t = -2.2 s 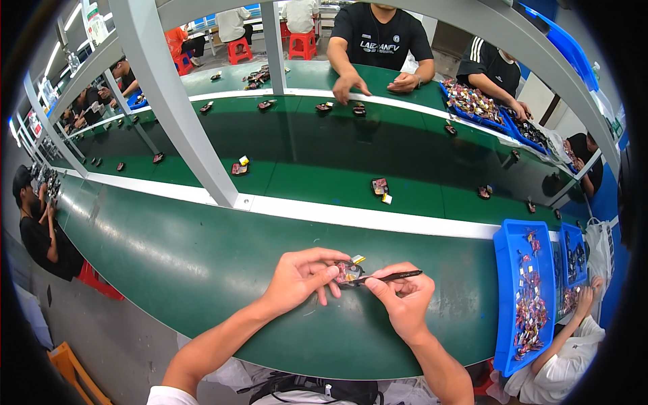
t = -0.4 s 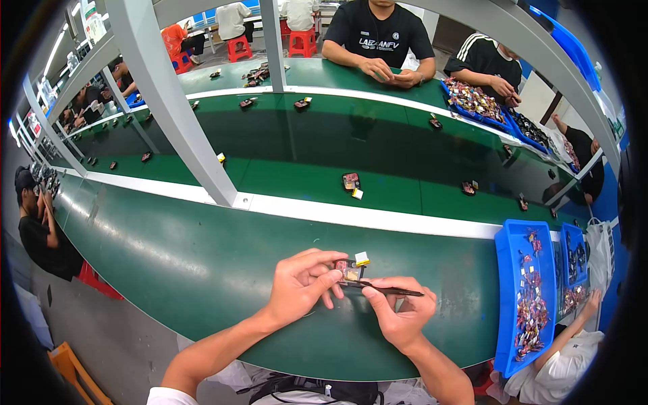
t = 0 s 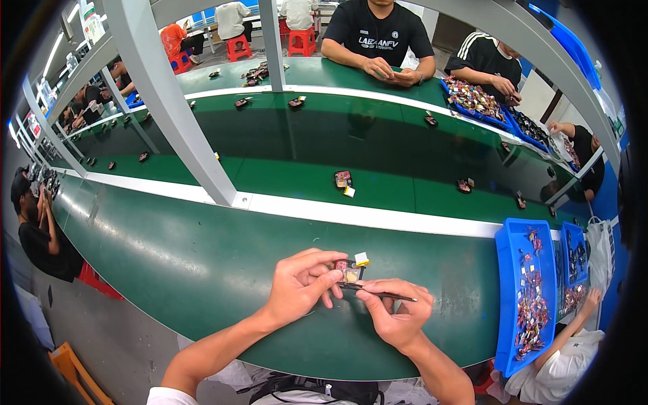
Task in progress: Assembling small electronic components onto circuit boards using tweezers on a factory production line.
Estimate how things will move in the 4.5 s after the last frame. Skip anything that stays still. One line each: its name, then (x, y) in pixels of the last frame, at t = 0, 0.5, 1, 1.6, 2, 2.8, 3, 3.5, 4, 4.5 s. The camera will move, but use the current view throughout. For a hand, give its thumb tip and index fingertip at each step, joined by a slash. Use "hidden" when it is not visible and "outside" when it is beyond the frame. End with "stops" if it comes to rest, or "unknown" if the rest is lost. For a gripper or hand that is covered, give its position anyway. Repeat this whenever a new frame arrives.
black tweezers: (383, 294) (384, 303) (374, 309) (387, 289) (371, 294) (367, 299) (368, 297) (390, 284) (382, 284) (386, 280)
small black circuit module with battery: (350, 272) (355, 274) (367, 282) (348, 243) (310, 222) (234, 179) stops
small black circuit module with battery: (343, 181) (343, 181) (343, 181) (343, 181) (343, 181) (309, 199) (314, 202) (342, 293) stops
left hand: (338, 274)/(346, 256) (342, 274)/(348, 257) (349, 281)/(351, 264) (323, 229)/(322, 221) (283, 158)/(275, 147) (302, 187)/(295, 183) (307, 188)/(299, 185) (331, 258)/(330, 253) (339, 269)/(337, 269) (343, 276)/(342, 270)
right hand: (362, 291)/(370, 288) (363, 294)/(367, 296) (369, 303)/(359, 303) (372, 286)/(378, 284) (362, 289)/(368, 288) (356, 294)/(361, 292) (358, 294)/(363, 291) (373, 288)/(379, 283) (369, 287)/(375, 282) (371, 283)/(377, 277)

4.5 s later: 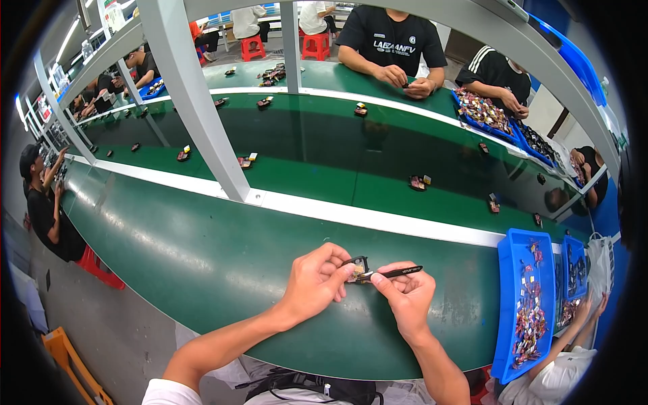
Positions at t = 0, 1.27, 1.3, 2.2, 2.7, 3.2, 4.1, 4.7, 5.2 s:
black tweezers: (390, 273) (395, 291) (395, 291) (390, 296) (393, 300) (386, 307) (381, 293) (394, 288) (402, 278)
small black circuit module with battery: (356, 269) (361, 276) (361, 276) (362, 279) (365, 279) (367, 284) (282, 171) stops
small black circuit module with battery: (418, 182) (418, 182) (418, 182) (418, 182) (418, 182) (418, 182) (361, 174) (356, 198) (369, 278)
left hand: (350, 267)/(348, 262) (354, 269)/(359, 262) (354, 269)/(359, 262) (353, 270)/(358, 265) (359, 276)/(363, 267) (359, 278)/(361, 270) (354, 165)/(354, 165) (354, 195)/(347, 196) (367, 272)/(366, 266)
right hand: (376, 275)/(381, 270) (375, 289)/(383, 287) (375, 290)/(383, 288) (371, 294)/(379, 291) (373, 295)/(378, 295) (370, 296)/(371, 301) (372, 288)/(376, 287) (381, 286)/(387, 284) (390, 279)/(397, 273)

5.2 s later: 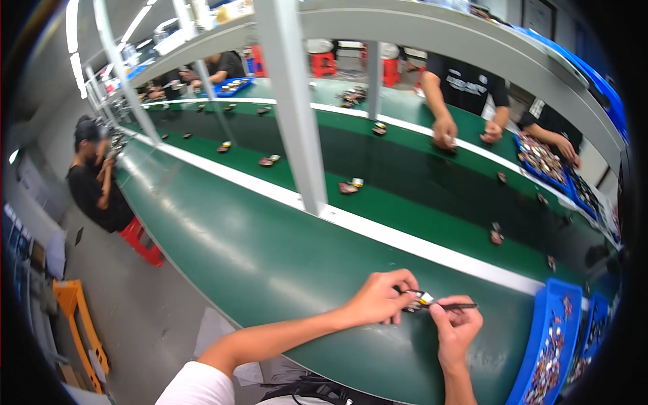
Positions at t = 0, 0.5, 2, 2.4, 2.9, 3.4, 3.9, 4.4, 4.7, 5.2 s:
black tweezers: (446, 307) (442, 310) (454, 307) (455, 308) (459, 309) (463, 310) (468, 314) (469, 322) (470, 323) (475, 327)
small black circuit module with battery: (418, 301) (429, 293) (441, 301) (449, 302) (455, 303) (464, 306) (469, 301) (477, 303) (480, 304) (486, 306)
left hand: (415, 297)/(415, 292) (412, 297)/(412, 291) (420, 296)/(421, 297) (425, 298)/(426, 297) (428, 299)/(430, 298) (433, 305)/(435, 302) (435, 297)/(438, 294) (441, 299)/(444, 294) (443, 302)/(445, 296) (452, 309)/(453, 300)
right hand: (434, 306)/(442, 302) (429, 310)/(436, 306) (438, 308)/(445, 305) (438, 311)/(445, 308) (442, 311)/(449, 309) (448, 313)/(454, 309) (453, 314)/(460, 309) (454, 321)/(463, 316) (455, 321)/(463, 318) (461, 322)/(466, 324)

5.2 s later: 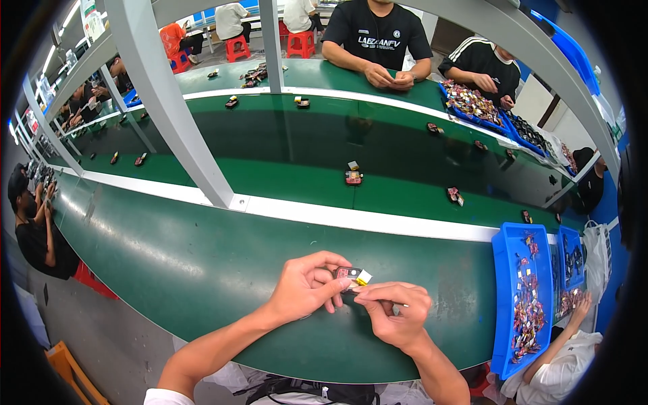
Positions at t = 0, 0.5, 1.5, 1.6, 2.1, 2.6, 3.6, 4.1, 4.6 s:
black tweezers: (383, 299) (378, 301) (381, 291) (380, 291) (399, 277) (391, 281) (397, 277) (399, 286) (401, 292)
small black circuit module with battery: (350, 279) (358, 282) (274, 171) stops
small black circuit module with battery: (353, 175) (353, 175) (338, 174) (338, 175) (348, 270) (358, 280) (365, 282) (367, 282) (370, 283)
left hand: (347, 279)/(351, 267) (350, 279)/(348, 269) (334, 174)/(320, 178) (329, 174)/(316, 178) (336, 254)/(335, 253) (345, 268)/(348, 264) (355, 275)/(359, 271) (356, 271)/(364, 269) (358, 271)/(367, 268)
right hand: (363, 294)/(367, 297) (361, 295)/(363, 297) (370, 287)/(377, 287) (369, 288)/(376, 287) (382, 280)/(388, 274) (375, 285)/(380, 279) (381, 284)/(385, 277) (381, 288)/(387, 284) (381, 291)/(389, 289)

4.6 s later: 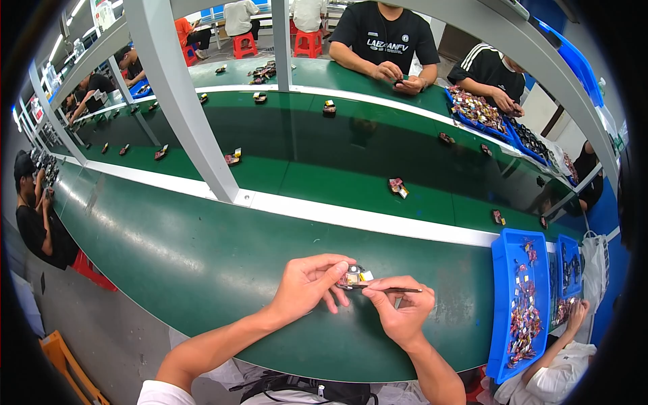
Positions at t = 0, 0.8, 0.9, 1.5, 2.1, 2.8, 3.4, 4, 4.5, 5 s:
black tweezers: (387, 290) (387, 291) (387, 289) (382, 294) (382, 302) (370, 297) (370, 288) (366, 291) (384, 277) (379, 281)
small black circuit module with battery: (353, 277) (352, 282) (351, 281) (351, 279) (351, 279) (347, 276) (297, 214) (259, 163) stops
small black circuit module with battery: (398, 187) (398, 187) (398, 187) (398, 187) (398, 187) (398, 187) (398, 187) (341, 188) (347, 270) (342, 276)
left hand: (343, 266)/(354, 264) (345, 276)/(355, 269) (344, 275)/(354, 268) (343, 272)/(353, 264) (346, 277)/(355, 266) (339, 274)/(347, 264) (284, 149)/(280, 149) (326, 173)/(319, 171) (329, 249)/(329, 249) (337, 266)/(336, 258)
right hand: (366, 287)/(374, 285) (366, 290)/(373, 288) (366, 289)/(374, 287) (362, 293)/(370, 288) (364, 294)/(366, 298) (356, 291)/(357, 292) (360, 283)/(365, 281) (356, 287)/(362, 286) (366, 280)/(372, 275) (365, 281)/(371, 277)

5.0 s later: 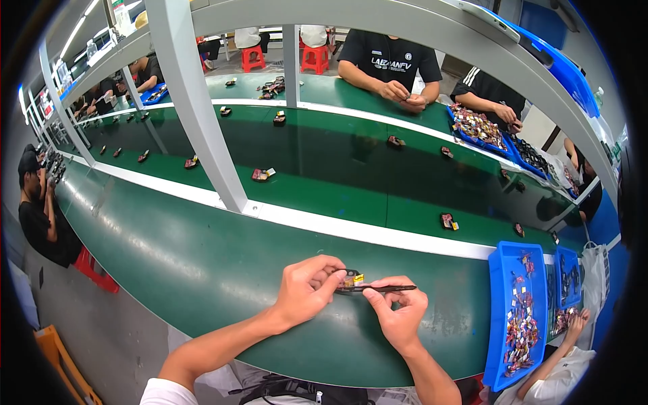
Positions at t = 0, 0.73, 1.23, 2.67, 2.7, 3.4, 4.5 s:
right hand: (368, 289)/(374, 285) (367, 289)/(374, 284) (364, 289)/(372, 283) (365, 291)/(371, 286) (365, 291)/(371, 287) (360, 292)/(366, 291) (356, 295)/(364, 289)

